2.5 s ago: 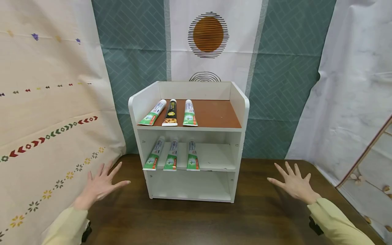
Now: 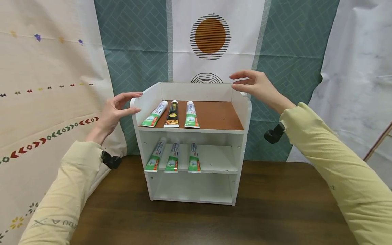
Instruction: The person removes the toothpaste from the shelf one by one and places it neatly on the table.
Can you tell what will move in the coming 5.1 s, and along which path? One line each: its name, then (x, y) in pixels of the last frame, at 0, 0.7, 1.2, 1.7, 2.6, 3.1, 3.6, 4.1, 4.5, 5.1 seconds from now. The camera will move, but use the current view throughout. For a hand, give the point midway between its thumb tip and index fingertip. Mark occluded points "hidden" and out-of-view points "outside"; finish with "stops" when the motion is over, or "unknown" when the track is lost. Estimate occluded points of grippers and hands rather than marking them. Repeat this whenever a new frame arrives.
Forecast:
green and white toothpaste tube: (192, 115) (192, 115) (192, 115) (190, 116) (194, 113) (200, 109) (218, 98) (250, 92) (271, 106) (277, 145)
right hand: (230, 82) (201, 100) (192, 114) (185, 115) (189, 111) (198, 109) (217, 97) (252, 91) (275, 106) (279, 146)

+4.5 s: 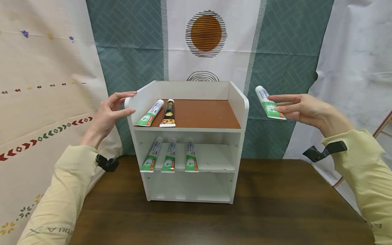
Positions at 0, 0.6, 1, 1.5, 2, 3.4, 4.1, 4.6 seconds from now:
green and white toothpaste tube: (268, 104) (274, 142) (272, 164) (272, 182) (269, 186) (264, 186) (261, 189) (261, 189)
right hand: (272, 104) (276, 144) (273, 166) (271, 186) (268, 190) (265, 193) (265, 169) (261, 127)

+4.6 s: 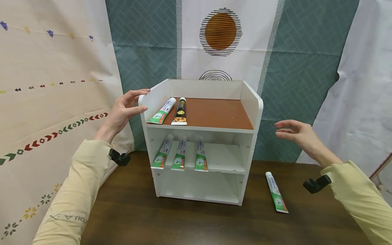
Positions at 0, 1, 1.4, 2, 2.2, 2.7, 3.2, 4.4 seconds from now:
black toothpaste tube: (181, 112) (181, 112) (181, 112) (181, 112) (180, 112) (179, 113) (182, 111) (228, 89)
right hand: (275, 129) (231, 80) (200, 95) (178, 112) (177, 113) (174, 113) (177, 111) (227, 88)

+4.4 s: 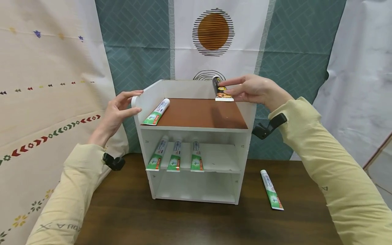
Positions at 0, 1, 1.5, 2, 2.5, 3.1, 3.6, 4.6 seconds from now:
black toothpaste tube: (221, 90) (269, 96) (277, 130) (282, 163) (287, 184) (285, 189) stops
right hand: (220, 89) (271, 97) (280, 133) (283, 166) (286, 189) (286, 194) stops

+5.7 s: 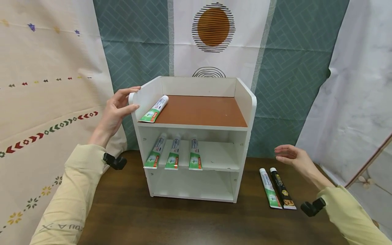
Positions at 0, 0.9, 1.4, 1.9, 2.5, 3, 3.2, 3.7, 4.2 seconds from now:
right hand: (275, 155) (261, 94) (222, 88) (187, 101) (157, 107) (148, 109) (147, 109) (146, 113) (153, 111)

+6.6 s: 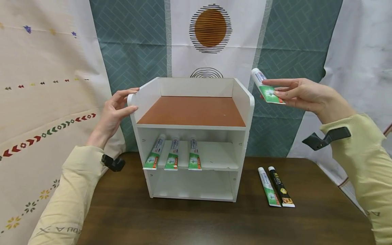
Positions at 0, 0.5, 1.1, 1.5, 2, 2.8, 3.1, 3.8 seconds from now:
green and white toothpaste tube: (266, 88) (282, 121) (282, 157) (288, 173) (293, 184) (292, 187) stops
right hand: (269, 89) (284, 123) (282, 160) (288, 177) (292, 188) (292, 191) stops

